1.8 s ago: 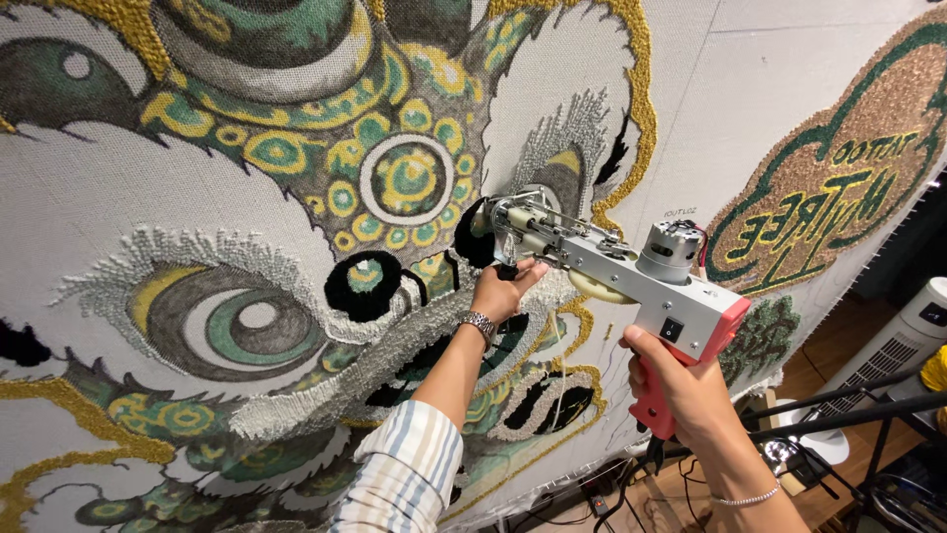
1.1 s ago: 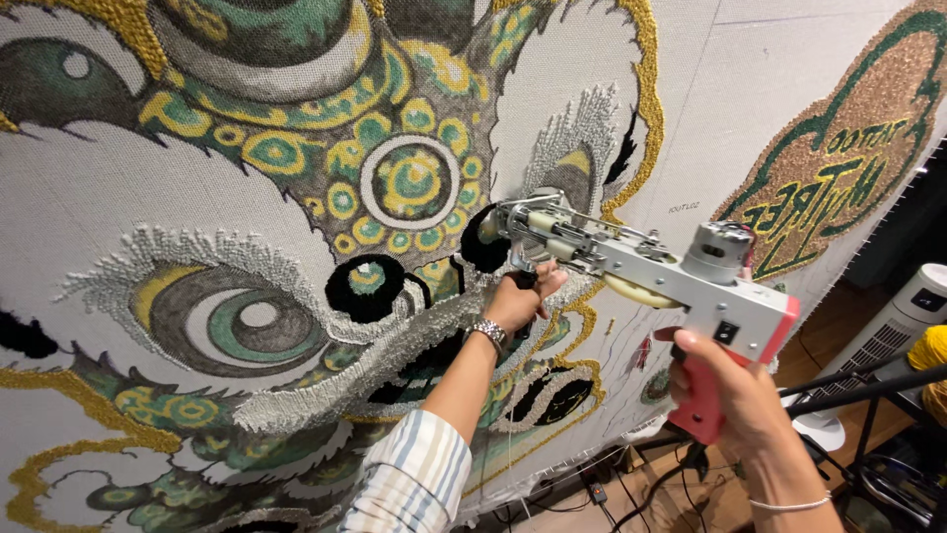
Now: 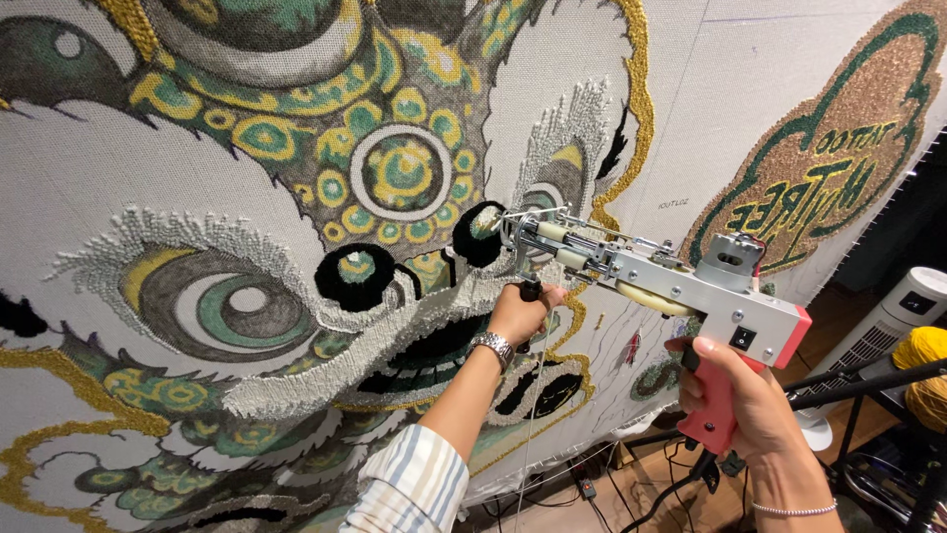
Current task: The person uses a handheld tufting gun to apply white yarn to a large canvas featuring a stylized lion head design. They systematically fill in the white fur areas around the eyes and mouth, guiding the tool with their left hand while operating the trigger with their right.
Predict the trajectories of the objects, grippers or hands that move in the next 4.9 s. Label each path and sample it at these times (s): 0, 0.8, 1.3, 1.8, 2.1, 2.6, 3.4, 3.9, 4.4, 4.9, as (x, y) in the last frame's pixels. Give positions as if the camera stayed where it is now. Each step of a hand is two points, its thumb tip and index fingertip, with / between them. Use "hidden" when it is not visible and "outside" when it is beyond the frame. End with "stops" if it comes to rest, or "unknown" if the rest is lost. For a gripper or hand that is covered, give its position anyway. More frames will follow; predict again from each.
silver and pink tufting gun: (673, 287) (664, 285) (644, 277) (619, 264) (617, 262) (615, 264) (669, 285) (687, 296) (683, 290) (674, 286)
white yarn strand: (536, 400) (537, 389) (527, 381) (523, 364) (520, 358) (519, 356) (547, 375) (544, 395) stops
left hand: (563, 292)/(561, 297) (559, 294)/(555, 301) (546, 291)/(538, 297) (535, 265)/(530, 271) (535, 259)/(531, 261) (538, 256)/(531, 253) (560, 284)/(565, 271) (585, 296)/(585, 287) (573, 297)/(575, 305) (566, 299)/(570, 303)
right hand: (704, 343)/(690, 340) (691, 340)/(681, 341) (661, 329)/(659, 340) (626, 318)/(622, 331) (623, 318)/(620, 331) (619, 321)/(623, 334) (693, 343)/(689, 335) (723, 359)/(700, 351) (717, 351)/(706, 336) (703, 344)/(684, 346)

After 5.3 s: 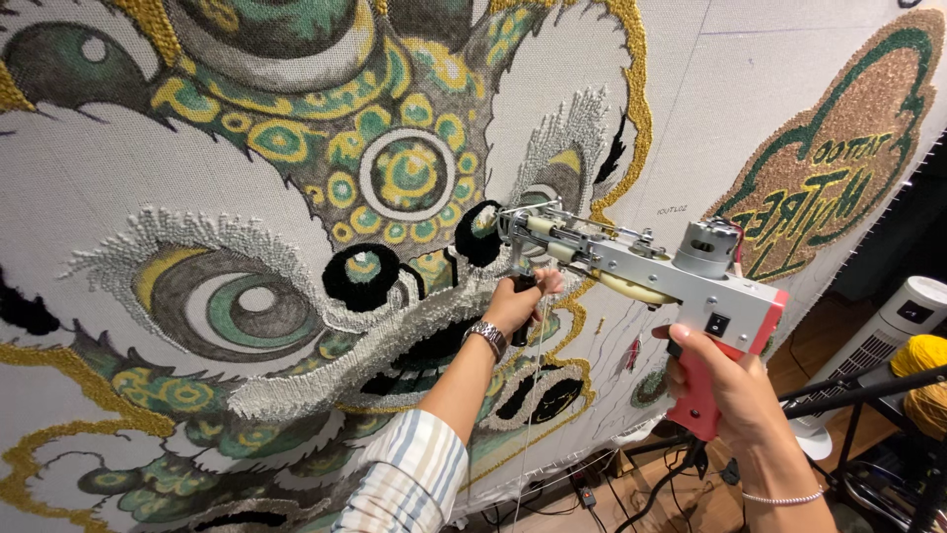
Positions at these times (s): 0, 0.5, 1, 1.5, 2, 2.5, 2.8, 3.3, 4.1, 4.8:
silver and pink tufting gun: (654, 278) (619, 267) (619, 266) (603, 268) (598, 273) (664, 286) (702, 291) (731, 309) (717, 339) (716, 348)
white yarn strand: (536, 385) (521, 365) (519, 359) (514, 349) (517, 351) (537, 375) (541, 401) (590, 493) stops
left hand: (553, 279)/(552, 281) (543, 264)/(542, 275) (546, 266)/(534, 281) (541, 257)/(534, 261) (542, 257)/(537, 255) (565, 277)/(573, 283) (584, 284)/(590, 290) (539, 253)/(522, 227) (502, 223)/(495, 213) (505, 253)/(498, 257)
right hand: (679, 330)/(670, 338) (636, 325)/(641, 326) (635, 325)/(639, 332) (620, 322)/(639, 303) (619, 334)/(632, 306) (695, 350)/(703, 319) (742, 359)/(728, 335) (771, 380)/(735, 359) (742, 412)/(707, 393) (737, 423)/(703, 404)

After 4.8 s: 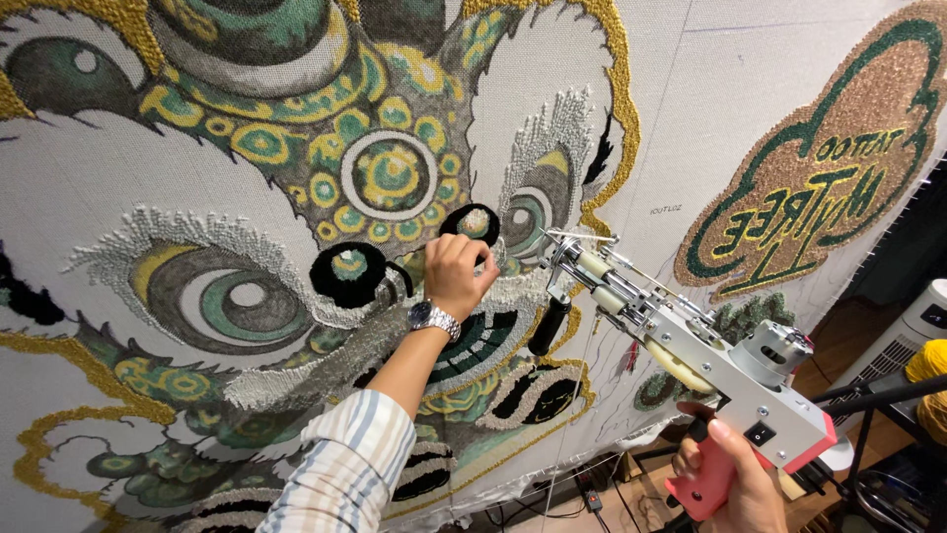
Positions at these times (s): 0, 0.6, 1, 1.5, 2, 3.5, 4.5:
silver and pink tufting gun: (698, 349) (690, 352) (690, 354) (687, 353) (689, 359) (694, 362) (692, 367)
left hand: (491, 254)/(483, 257) (473, 231)/(468, 235) (475, 228)/(470, 234) (484, 247)/(473, 252) (473, 230)/(469, 238) (487, 256)/(481, 259) (473, 230)/(469, 234)
right hand: (715, 425)/(686, 407) (708, 425)/(680, 412) (709, 428)/(693, 409) (706, 428)/(684, 417) (708, 430)/(700, 418) stops

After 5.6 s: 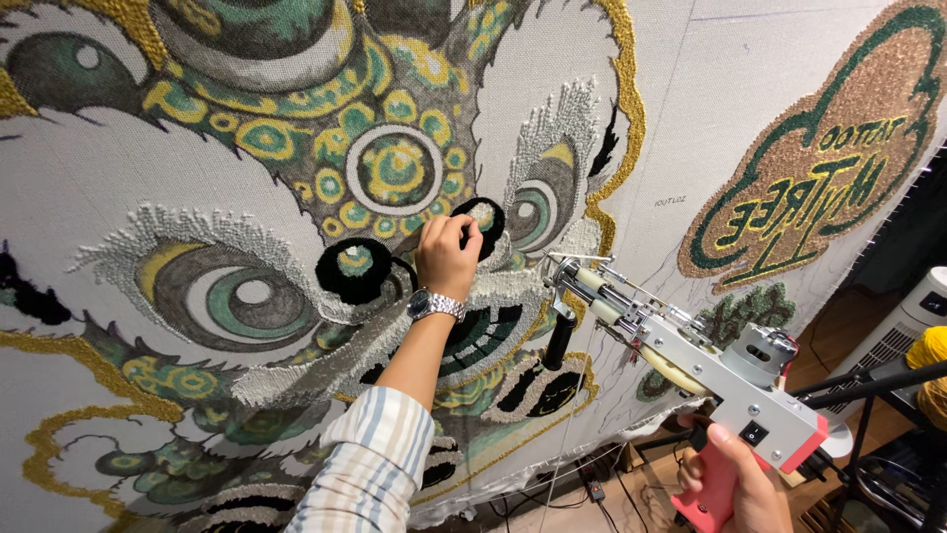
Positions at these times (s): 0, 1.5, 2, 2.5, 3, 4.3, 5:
silver and pink tufting gun: (692, 358) (676, 376) (653, 366) (649, 378) (621, 402) (533, 439) (579, 444)
white yarn strand: (553, 477) (551, 427) (538, 499) outside outside outside outside
left hand: (473, 225)/(470, 225) (559, 365)/(546, 323) (542, 376)/(545, 377) (532, 409)/(530, 413) (509, 441)/(498, 434) (409, 498)/(417, 495) (466, 506)/(467, 502)
right hand: (716, 428)/(714, 404) (702, 435)/(668, 424) (720, 412)/(677, 425) (712, 419)/(669, 438) (685, 430)/(648, 447) (640, 462)/(582, 460) (664, 459)/(622, 475)

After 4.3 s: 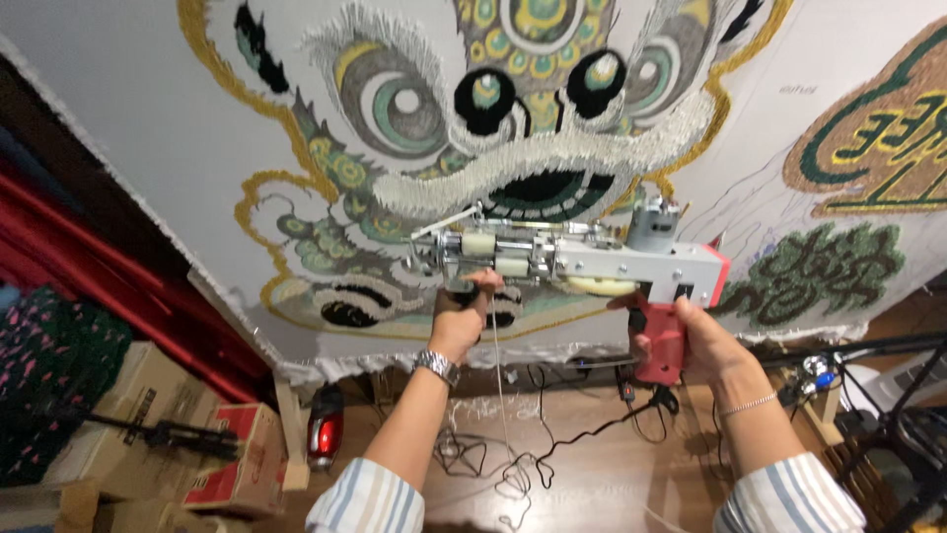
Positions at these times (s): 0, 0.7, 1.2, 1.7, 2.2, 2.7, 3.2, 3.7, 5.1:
silver and pink tufting gun: (599, 265) (635, 287) (657, 294) (702, 293) (701, 261) (709, 232) (714, 217) (703, 244) (657, 249)
white yarn strand: (497, 363) (521, 366) (543, 368) (563, 366) (561, 325) (575, 295) (569, 286) (624, 285) (939, 218)
left hand: (492, 279)/(497, 282) (534, 293)/(534, 296) (559, 298)/(560, 300) (601, 280)/(601, 286) (598, 246)/(599, 253) (600, 228)/(602, 238) (599, 208)/(599, 212) (585, 220)/(579, 216) (576, 226)/(574, 227)
right hand: (685, 299)/(633, 301) (706, 324)/(662, 336) (729, 332)/(689, 337) (775, 333)/(722, 339) (772, 302)/(706, 310) (843, 271)/(769, 250) (609, 262)/(604, 235) (637, 337)/(648, 348) unknown

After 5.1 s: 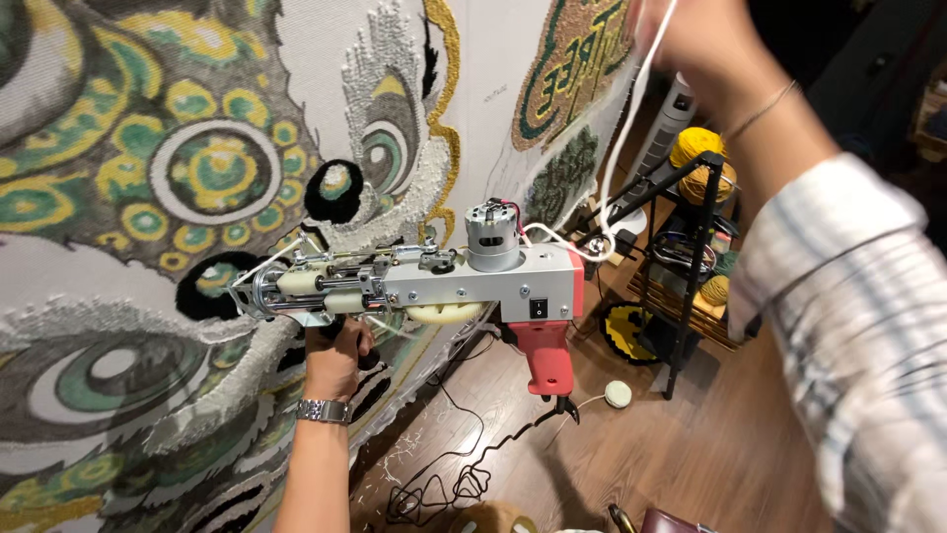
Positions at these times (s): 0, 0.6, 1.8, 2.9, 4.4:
silver and pink tufting gun: (447, 283) (433, 270) (454, 261) (451, 283) (410, 275)
white yarn strand: (618, 141) (586, 250) (528, 471) (373, 415) (339, 408)
left hand: (359, 318)/(358, 321) (343, 318)/(336, 318) (350, 317)/(358, 308) (349, 326)/(353, 312) (318, 300)/(325, 308)

